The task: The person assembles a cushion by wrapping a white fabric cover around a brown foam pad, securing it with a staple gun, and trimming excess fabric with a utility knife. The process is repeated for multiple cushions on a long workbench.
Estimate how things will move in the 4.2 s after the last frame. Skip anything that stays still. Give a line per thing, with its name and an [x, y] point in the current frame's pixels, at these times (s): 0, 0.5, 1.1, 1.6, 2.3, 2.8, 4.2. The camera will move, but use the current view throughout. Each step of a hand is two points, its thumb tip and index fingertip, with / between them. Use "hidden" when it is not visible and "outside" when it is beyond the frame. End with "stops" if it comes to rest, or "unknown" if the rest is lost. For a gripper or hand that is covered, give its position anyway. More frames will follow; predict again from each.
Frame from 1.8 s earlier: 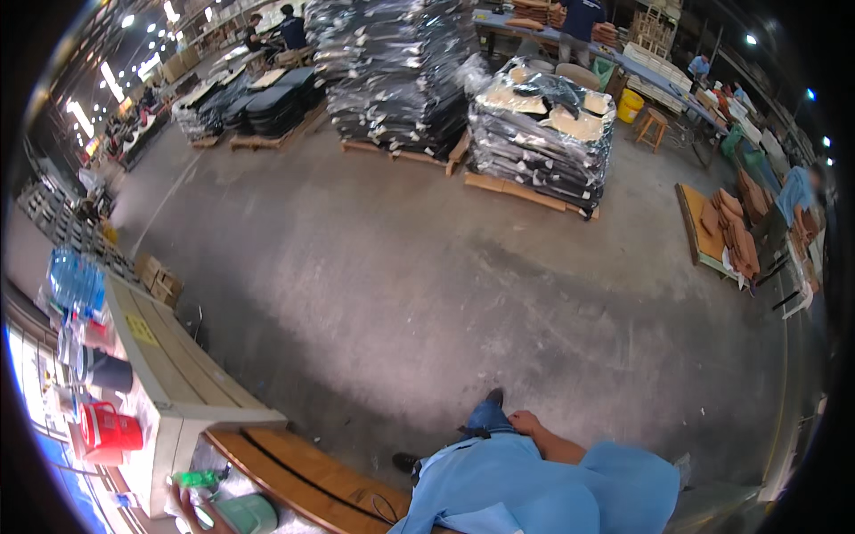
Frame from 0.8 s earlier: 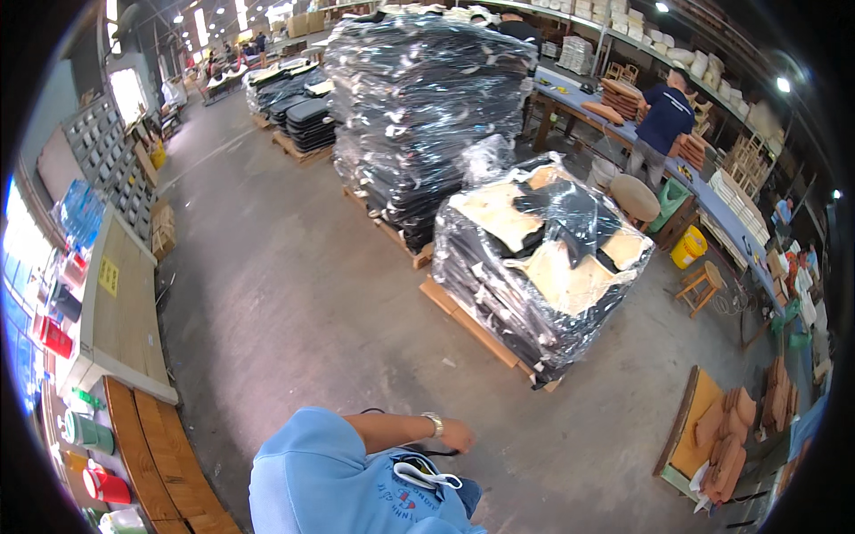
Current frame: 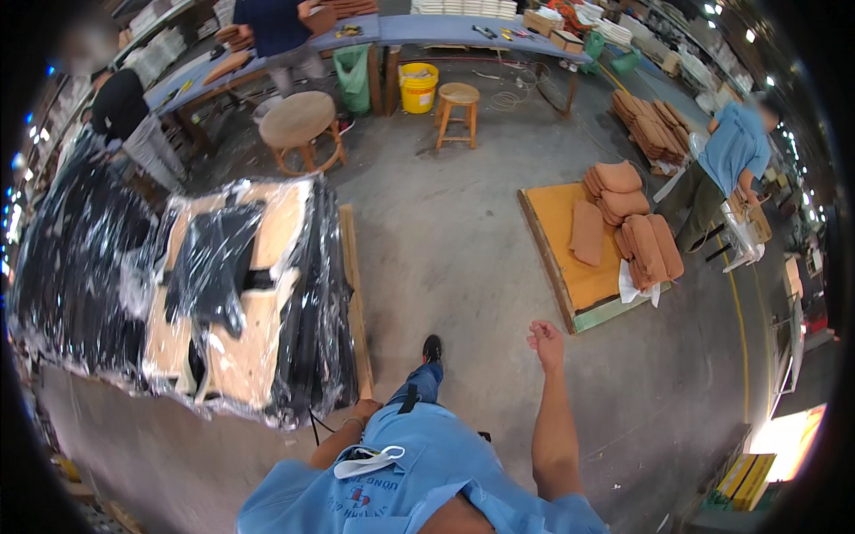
left hand: [380, 410]/[380, 409] [443, 223]/[438, 224] [454, 201]/[451, 208] [428, 114]/[424, 119] [383, 104]/[381, 111] [374, 32]/[371, 32] [368, 35]/[359, 34]
right hand: [533, 329]/[529, 328] [505, 355]/[504, 365] [581, 122]/[580, 124] [511, 167]/[510, 168] [411, 76]/[410, 78] [419, 56]/[419, 59] outside

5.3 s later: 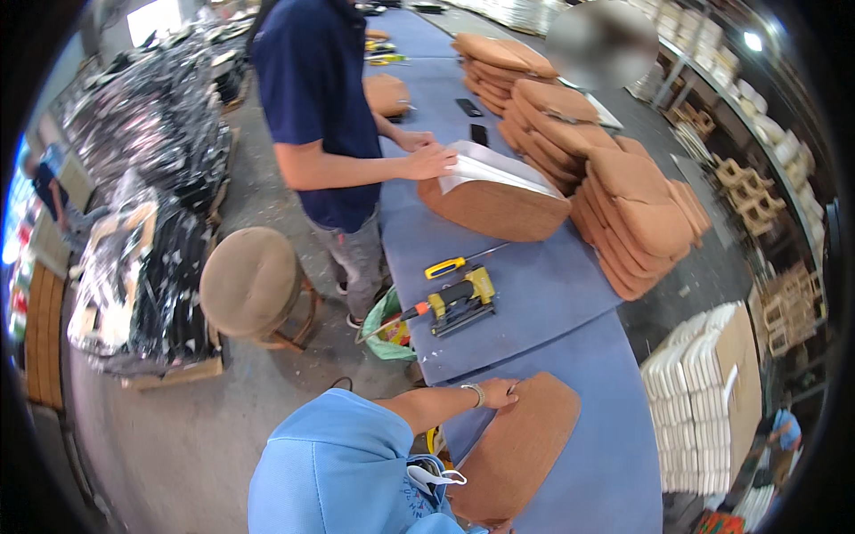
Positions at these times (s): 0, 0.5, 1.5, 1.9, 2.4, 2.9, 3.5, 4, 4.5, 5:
brown cushion with white lining: [518, 447] [520, 430] outside outside outside outside [618, 509] [593, 493] [601, 506] [606, 526]
left hand: [515, 399]/[517, 383] [461, 433]/[455, 431] outside/[600, 520] outside/[617, 522] [649, 511]/[656, 491] [631, 532]/[651, 504] [661, 487]/[667, 465] [665, 483]/[666, 455] [666, 507]/[666, 479] [630, 530]/[639, 502]
right hand: [496, 504]/[495, 504] [539, 469]/[532, 467] outside outside [654, 523]/[658, 512] [658, 533]/[667, 520] unknown

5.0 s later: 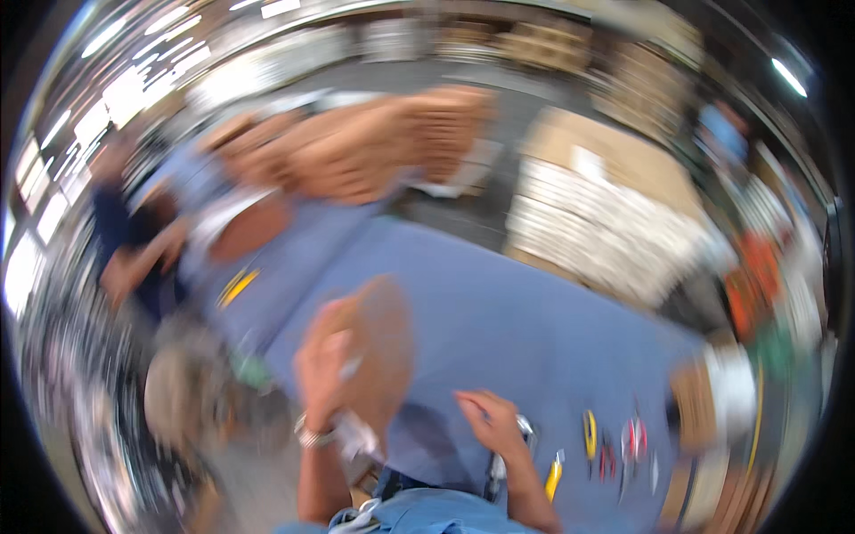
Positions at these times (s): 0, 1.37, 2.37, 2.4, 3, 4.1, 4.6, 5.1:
brown cushion with white lining: [374, 358] [350, 363] [390, 381] [395, 380] [392, 389] [329, 363] [350, 359] [348, 369]
left hand: [343, 334]/[341, 306] [331, 331]/[320, 304] [394, 364]/[411, 316] [396, 371]/[417, 321] [385, 367]/[421, 331] [290, 332]/[300, 316] [344, 342]/[354, 321] [293, 336]/[308, 312]
right hand: [465, 403]/[457, 394] [530, 418]/[528, 420] [439, 303]/[428, 290] [451, 304]/[438, 289] [448, 335]/[466, 300] [367, 279]/[368, 301] [376, 314]/[374, 313] [423, 339]/[418, 348]

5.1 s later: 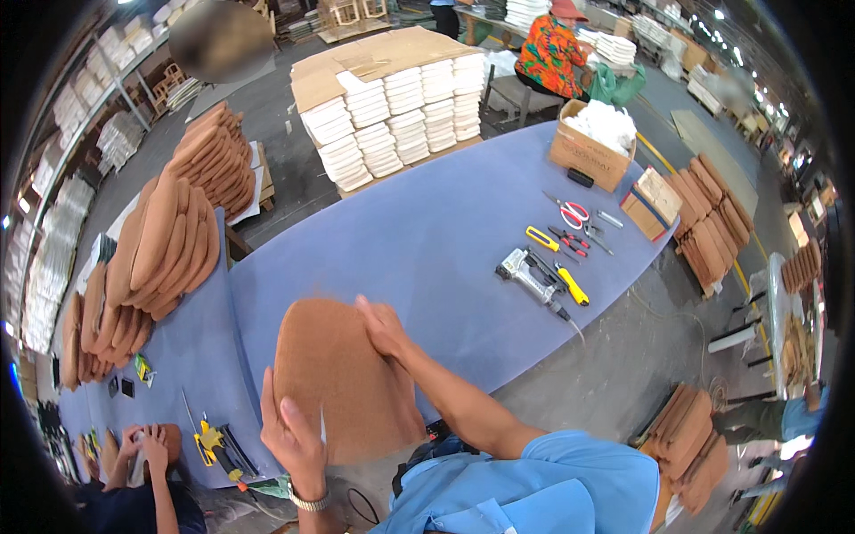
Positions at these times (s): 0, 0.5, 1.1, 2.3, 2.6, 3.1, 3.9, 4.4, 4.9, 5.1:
brown cushion with white lining: [345, 380] [336, 402] [418, 324] [336, 355] [345, 347] [407, 303] [428, 314] [425, 317] stops
left hand: [286, 400]/[270, 373] [248, 426]/[236, 404] [368, 355]/[378, 355] [305, 334]/[302, 290] [326, 324]/[313, 283] [381, 332]/[378, 317] [417, 309]/[392, 305] [386, 349]/[390, 353] [369, 256]/[352, 240] [375, 253]/[370, 242]
right hand: [359, 301]/[363, 314] [410, 339]/[402, 350] [426, 254]/[402, 249] [319, 330]/[310, 277] [344, 357]/[328, 291] [412, 253]/[390, 245] [398, 296]/[392, 259] [390, 242]/[390, 244] [383, 247]/[392, 249] [387, 246]/[393, 250]

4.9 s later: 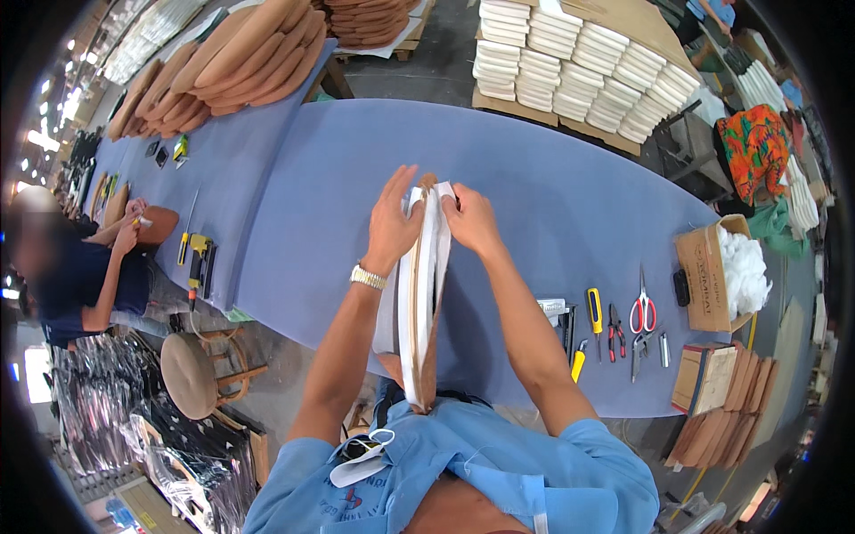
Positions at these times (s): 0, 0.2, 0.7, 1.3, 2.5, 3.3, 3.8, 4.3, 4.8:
brown cushion with white lining: [419, 291] [422, 291] [433, 273] [435, 265] [405, 250] [418, 244] [416, 241] [412, 249] [412, 247]
silver pneumatic staple gun: [558, 322] [558, 322] [558, 322] [558, 322] [558, 322] [494, 219] [469, 222] [453, 210] [450, 210]
left hand: [417, 198]/[414, 169] [432, 196]/[436, 180] [438, 192]/[438, 186] [431, 199]/[432, 201] [422, 193]/[432, 174] [427, 212]/[438, 173] [429, 203]/[438, 175] [427, 152]/[451, 182] [441, 165]/[443, 201]
right hand: [443, 197]/[452, 204] [448, 199]/[454, 204] [450, 192]/[457, 202] [436, 215]/[445, 218] [531, 306]/[542, 296] [478, 231]/[469, 184] [462, 237]/[445, 185] [441, 231]/[429, 177] [434, 226]/[433, 176]

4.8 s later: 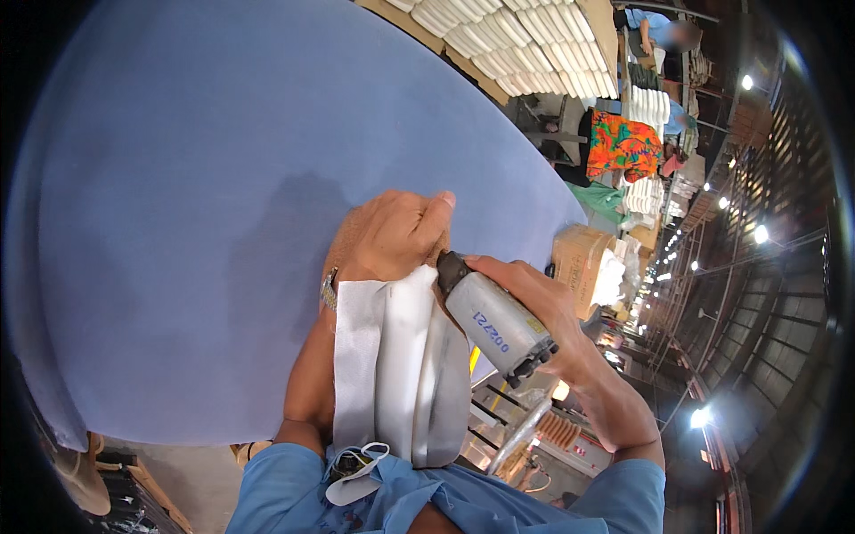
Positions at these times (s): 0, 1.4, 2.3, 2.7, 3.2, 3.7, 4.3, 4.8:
brown cushion with white lining: [405, 347] [435, 395] [506, 496] [384, 515] [340, 484] [357, 458] [363, 330] [342, 338]
silver pneumatic staple gun: [494, 320] [428, 327] stops
left hand: [447, 198]/[427, 251] [526, 340]/[518, 243] [481, 501]/[455, 525] outside outside [337, 500]/[290, 504] [294, 331]/[265, 311] [297, 324]/[277, 311]
right hand: [479, 350]/[473, 257] [485, 317]/[480, 286] [603, 449]/[553, 463] [458, 413]/[380, 413] [412, 320]/[367, 315] [486, 317]/[448, 313] [447, 294]/[435, 289] [415, 303]/[404, 298]

